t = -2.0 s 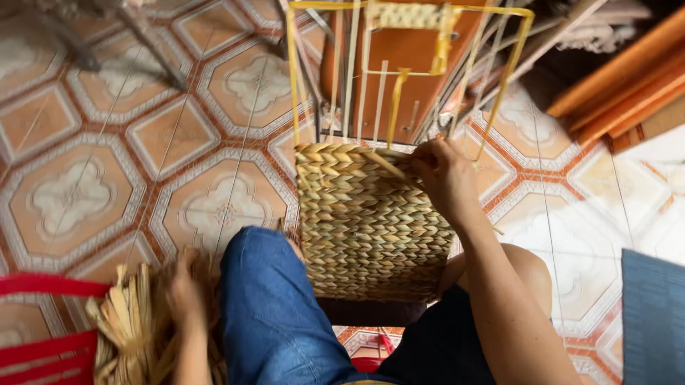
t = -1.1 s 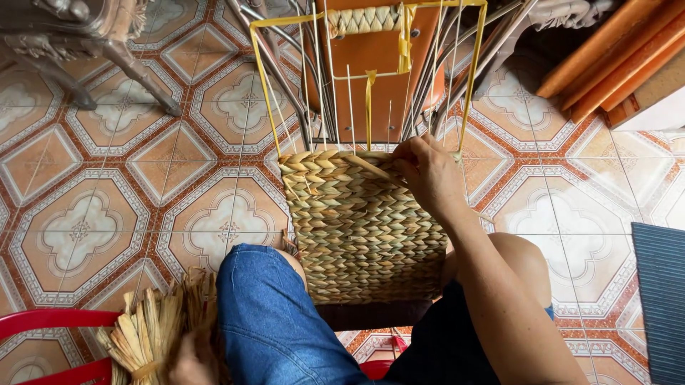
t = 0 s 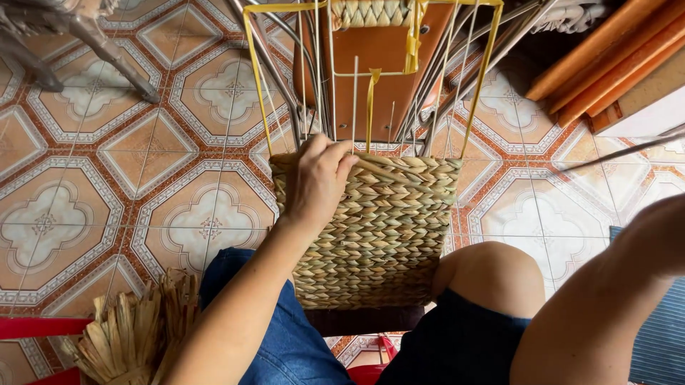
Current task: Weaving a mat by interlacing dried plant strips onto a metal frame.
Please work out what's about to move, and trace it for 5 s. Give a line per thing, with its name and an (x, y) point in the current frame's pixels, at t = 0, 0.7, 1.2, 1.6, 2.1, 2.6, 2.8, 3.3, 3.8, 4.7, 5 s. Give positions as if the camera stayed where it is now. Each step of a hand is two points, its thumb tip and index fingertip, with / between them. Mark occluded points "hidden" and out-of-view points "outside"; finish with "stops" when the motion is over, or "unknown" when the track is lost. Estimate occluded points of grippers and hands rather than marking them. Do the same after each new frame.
long dried plant strip: (610, 156) (482, 192) (478, 192) (493, 215) (490, 240) (429, 212) (432, 207) (451, 208) (511, 132) (522, 189) (476, 175)
left hand: (357, 157)/(349, 148) (351, 176)/(345, 172) (352, 150)/(343, 145) (361, 157)/(355, 154) (359, 146)/(358, 151) (362, 155)/(364, 155) (351, 142)/(353, 131) (364, 163)/(384, 151) (383, 156)/(381, 153) (391, 148)/(394, 143) (408, 162)/(410, 158)
right hand: (653, 127)/(637, 126) (370, 163)/(364, 147) (376, 189)/(385, 181) (378, 151)/(387, 143) (382, 143)/(382, 115) (403, 141)/(393, 144) (450, 141)/(440, 138) (400, 188)/(400, 179) (399, 164)/(397, 147) (426, 166)/(435, 161) (426, 168)/(426, 162)

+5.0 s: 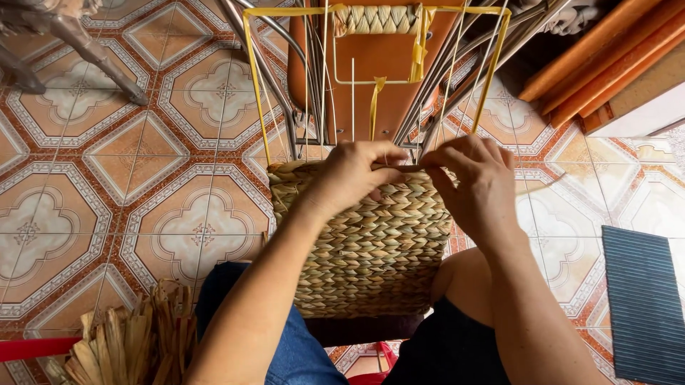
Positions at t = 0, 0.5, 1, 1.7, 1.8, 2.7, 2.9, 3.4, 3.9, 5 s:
long dried plant strip: (471, 176) (513, 252) (459, 219) stops
long dried plant strip: hidden hidden hidden hidden hidden hidden hidden (153, 261) (384, 179) (417, 154)
left hand: (401, 164)/(403, 160) (393, 152)/(393, 153) (402, 146)/(404, 146) (163, 207)/(153, 195) (145, 255)/(137, 251) (163, 332)/(164, 327) (168, 320)/(167, 311) (168, 303)/(164, 298) (352, 215)/(348, 212) (397, 161)/(395, 153)
right hand: (419, 171)/(420, 164) (405, 167)/(403, 160) (430, 171)/(451, 172) (433, 172)/(453, 174) (433, 172)/(452, 173) (432, 168)/(447, 170) (431, 168)/(447, 170) (435, 165)/(447, 167) (441, 158)/(438, 152) (429, 158)/(430, 149)

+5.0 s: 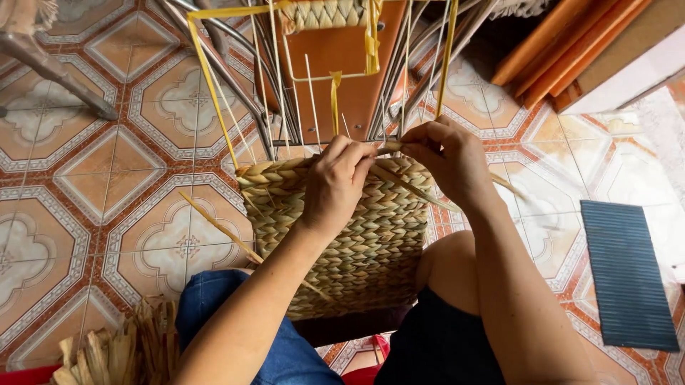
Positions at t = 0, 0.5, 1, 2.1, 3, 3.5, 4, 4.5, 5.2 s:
long dried plant strip: (433, 200) (443, 214) (441, 202) (423, 172) (431, 172) (434, 188) (480, 214) (468, 203) (446, 134)
long dried plant strip: (394, 147) (432, 137) (433, 139) (411, 197) (425, 152) (443, 121) (535, 154) (447, 160) (461, 198)
left hand: (374, 155)/(372, 148) (375, 170)/(369, 170) (377, 141)/(371, 140) (390, 155)/(395, 155) (406, 155)/(407, 150) (399, 153)/(401, 142) (404, 150)/(406, 153) (394, 132)/(397, 134) (416, 155)/(411, 159)
right hand: (406, 150)/(407, 141) (389, 161)/(384, 140) (387, 183)/(401, 173) (412, 165)/(412, 145) (435, 151)/(438, 144) (434, 127)/(427, 124) (447, 148)/(442, 129) (465, 160)/(466, 155) (449, 147)/(451, 142)

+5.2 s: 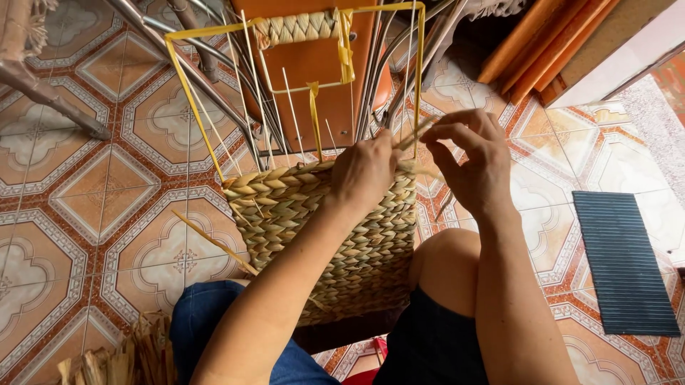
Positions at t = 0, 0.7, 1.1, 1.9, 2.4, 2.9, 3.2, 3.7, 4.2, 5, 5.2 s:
long dried plant strip: (423, 130) (482, 116) (425, 155) (439, 171) (429, 162) (438, 161) (468, 166) (468, 166) (468, 166) hidden hidden
long dried plant strip: (441, 192) (430, 195) (424, 189) (435, 135) (426, 99) (416, 128) (364, 107) (474, 131) (442, 140) (349, 107) (340, 79)
left hand: (395, 152)/(391, 157) (392, 138)/(398, 149) (395, 136)/(395, 136) (416, 157)/(411, 150) (409, 146)/(401, 144) (395, 137)/(393, 139) (385, 117)/(391, 116) (419, 150)/(419, 127) (417, 143)/(415, 145) (393, 138)/(398, 130) (394, 137)/(390, 147)
right hand: (424, 143)/(425, 138) (422, 143)/(422, 129) (423, 154)/(425, 152) (432, 137)/(445, 126) (422, 132)/(411, 127) (444, 115)/(435, 116) (434, 120)/(428, 121) (533, 121)/(547, 91) (469, 127)/(470, 126) (409, 144)/(416, 131) (412, 148)/(405, 141)

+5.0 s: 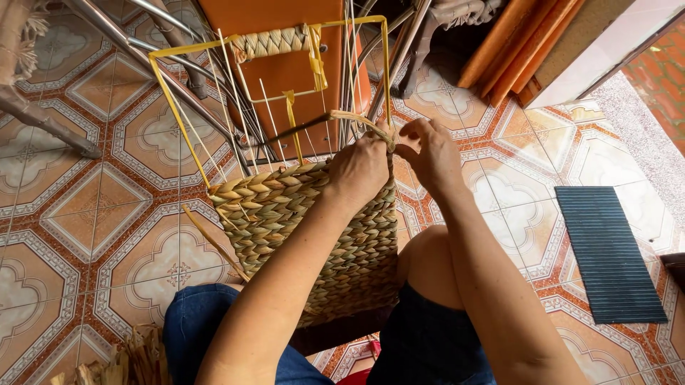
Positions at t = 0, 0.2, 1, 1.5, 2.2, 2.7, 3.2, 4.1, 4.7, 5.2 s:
woven mat on yellow metal frame: (305, 198) (308, 195) (311, 215) stops
long dried plant strip: (334, 114) (325, 88) (366, 199) (358, 167) (335, 117) (357, 173) hidden hidden hidden (297, 169)
thin tan dried plant strip: (238, 269) (238, 269) (238, 269) (238, 269) (238, 269) (238, 269) (238, 269) (238, 269) (238, 269) (251, 288)
left hand: (378, 142)/(382, 134) (379, 141)/(376, 151) (377, 176)/(376, 169) (365, 174)/(374, 159) (371, 190)/(347, 121) (352, 182)/(343, 175) (366, 170)/(361, 170) (379, 184)/(381, 170) (294, 219)/(291, 207) (296, 317)/(298, 304)
right hand: (393, 147)/(399, 135) (397, 151)/(389, 144) (397, 173)/(391, 152) (391, 160)/(389, 151) (382, 157)/(377, 156) (380, 155)/(385, 155) (395, 155)/(388, 147) (366, 159)/(364, 155) (396, 148)/(387, 139) (449, 128)/(438, 131)

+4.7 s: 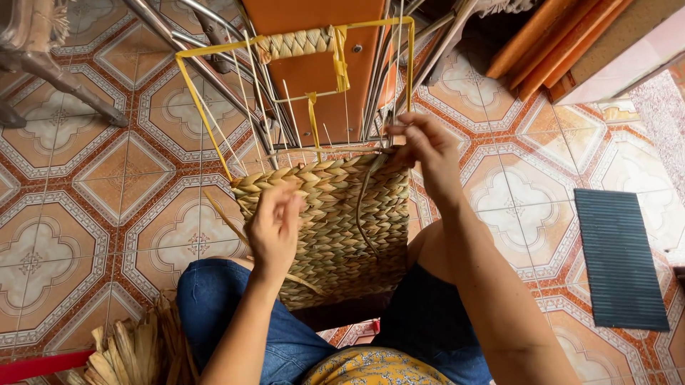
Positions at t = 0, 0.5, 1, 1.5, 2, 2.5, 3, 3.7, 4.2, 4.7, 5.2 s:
thin tan dried plant strip: (249, 246) (261, 260) (261, 258) (318, 218) (359, 170) (372, 142) (384, 152) (338, 196) (331, 206) stops
left hand: (303, 199)/(301, 188) (302, 291)/(304, 280) (295, 283)/(294, 274) (312, 233)/(313, 235) (350, 176)/(346, 173) (365, 146)/(367, 141) (380, 153)/(374, 146) (227, 236)/(227, 222) outside (194, 375)/(184, 374) unknown
right hand: (405, 134)/(397, 125) (460, 117)/(448, 119) (450, 124)/(438, 126) (376, 150)/(371, 132) (384, 165)/(383, 156) (378, 148)/(379, 137) (393, 159)/(396, 155) (385, 134)/(386, 134) (391, 131)/(393, 135) stops

